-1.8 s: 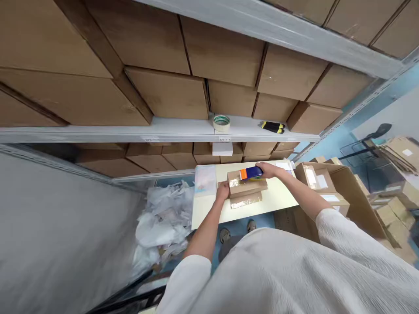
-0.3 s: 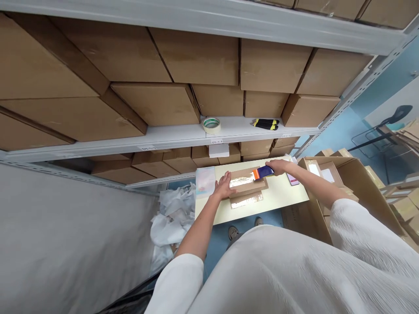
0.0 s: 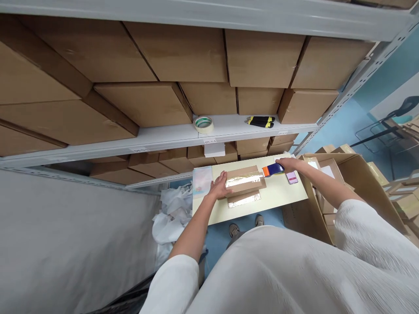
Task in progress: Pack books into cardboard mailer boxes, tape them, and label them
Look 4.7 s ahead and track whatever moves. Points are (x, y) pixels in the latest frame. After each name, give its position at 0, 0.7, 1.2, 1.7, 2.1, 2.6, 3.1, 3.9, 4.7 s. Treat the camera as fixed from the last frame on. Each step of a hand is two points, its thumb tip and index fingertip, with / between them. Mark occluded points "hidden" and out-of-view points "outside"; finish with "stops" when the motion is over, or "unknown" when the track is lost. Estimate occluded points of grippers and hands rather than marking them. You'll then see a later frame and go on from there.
blue and orange tape dispenser: (274, 169) (276, 168) (271, 172) (270, 171) (265, 171) (263, 176) (276, 177) stops
right hand: (284, 174)/(277, 167) (288, 173)/(280, 166) (281, 175)/(274, 168) (279, 176)/(274, 168) (275, 175)/(270, 169) (263, 177)/(264, 172) (275, 176)/(278, 177) (272, 181)/(275, 177) (251, 180)/(252, 174)

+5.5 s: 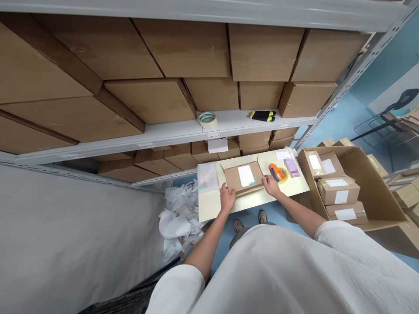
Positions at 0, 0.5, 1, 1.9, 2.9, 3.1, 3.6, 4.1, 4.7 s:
left hand: (232, 188)/(224, 182) (232, 175)/(220, 171) (221, 176)/(215, 176) (227, 179)/(229, 179) (215, 179)/(215, 173) (199, 178)/(198, 175) (203, 182)/(196, 178) (206, 182)/(203, 179) (207, 182)/(202, 180)
right hand: (264, 177)/(263, 178) (258, 168)/(261, 164) unknown

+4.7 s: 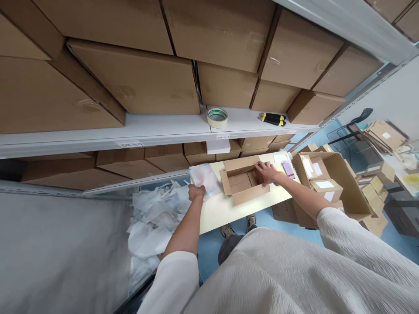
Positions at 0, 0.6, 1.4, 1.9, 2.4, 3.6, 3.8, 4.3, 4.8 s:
plastic-wrapped book: (205, 181) (205, 179) (205, 178) (204, 160) (247, 167) (250, 181) (250, 181) hidden hidden
left hand: (203, 188)/(195, 185) (204, 187)/(195, 184) (202, 182)/(199, 182) (194, 171)/(192, 168) (234, 170)/(234, 167) (223, 192)/(226, 182) (225, 196)/(230, 184) (236, 185)/(231, 184) (231, 183)/(228, 175)
right hand: (260, 189)/(253, 164) (260, 189)/(253, 164) (261, 189)/(253, 164) (258, 188)/(252, 164) (262, 187)/(259, 159) (268, 170)/(266, 165) (263, 172)/(263, 165) (263, 173)/(260, 164) (261, 175)/(259, 167)

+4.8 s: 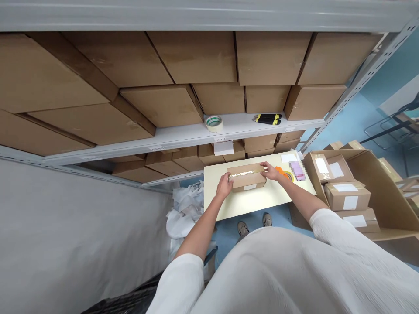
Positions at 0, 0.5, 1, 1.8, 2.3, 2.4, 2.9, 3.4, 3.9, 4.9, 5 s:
blue and orange tape dispenser: (283, 174) (283, 174) (283, 176) (266, 162) (246, 168) (247, 169) (248, 169) (245, 169) (246, 169) (244, 173) (244, 173)
left hand: (231, 181)/(230, 174) (228, 184)/(226, 177) (228, 184)/(226, 177) (227, 183)/(226, 176) (228, 183)/(227, 177) (228, 183)/(227, 177) (228, 182)/(227, 176) (228, 183)/(227, 176) (226, 173)/(229, 175) (227, 176)/(227, 178) (223, 177)/(223, 178)
right hand: (260, 173)/(259, 166) (266, 173)/(266, 171) (277, 183)/(279, 178) (271, 170)/(268, 167) (250, 177)/(251, 172) (251, 180)/(251, 171) (254, 178)/(251, 168) (252, 176)/(252, 168) (254, 176)/(251, 168) stops

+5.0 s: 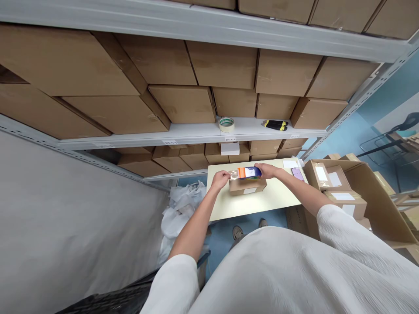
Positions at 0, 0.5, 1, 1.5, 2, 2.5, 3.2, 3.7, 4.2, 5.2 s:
blue and orange tape dispenser: (250, 173) (252, 171) (253, 171) (252, 171) (252, 172) (258, 173) (284, 171) (277, 173) (270, 173) (267, 146)
left hand: (229, 175)/(229, 177) (218, 180)/(218, 183) (224, 180)/(223, 185) (228, 182)/(227, 180) (240, 187)/(237, 172) stops
right hand: (260, 179)/(256, 172) (261, 177)/(259, 170) (262, 176)/(259, 170) (262, 176)/(259, 170) (264, 177)/(259, 171) (271, 178)/(265, 171) (296, 174)/(289, 169) (287, 177)/(280, 170) (278, 176)/(273, 172) (272, 147)/(271, 146)

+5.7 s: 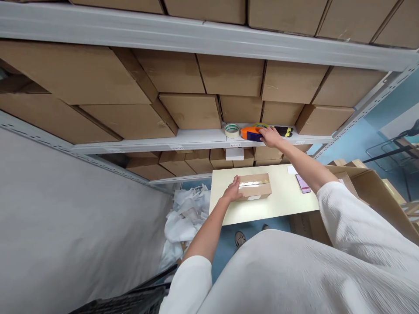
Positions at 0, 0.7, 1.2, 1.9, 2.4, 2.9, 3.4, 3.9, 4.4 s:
left hand: (244, 196)/(240, 177) (244, 196)/(240, 178) (242, 195)/(242, 180) (246, 197)/(247, 183) (245, 191)/(246, 181) (263, 188)/(267, 182) (288, 180)/(289, 176) stops
right hand: (261, 138)/(258, 132) (256, 136)/(254, 130) (260, 162)/(258, 150) (256, 193)/(259, 181) (263, 189)/(263, 182) (291, 188)/(290, 183) (303, 174)/(302, 173) (299, 172)/(298, 172) (298, 172)/(298, 171)

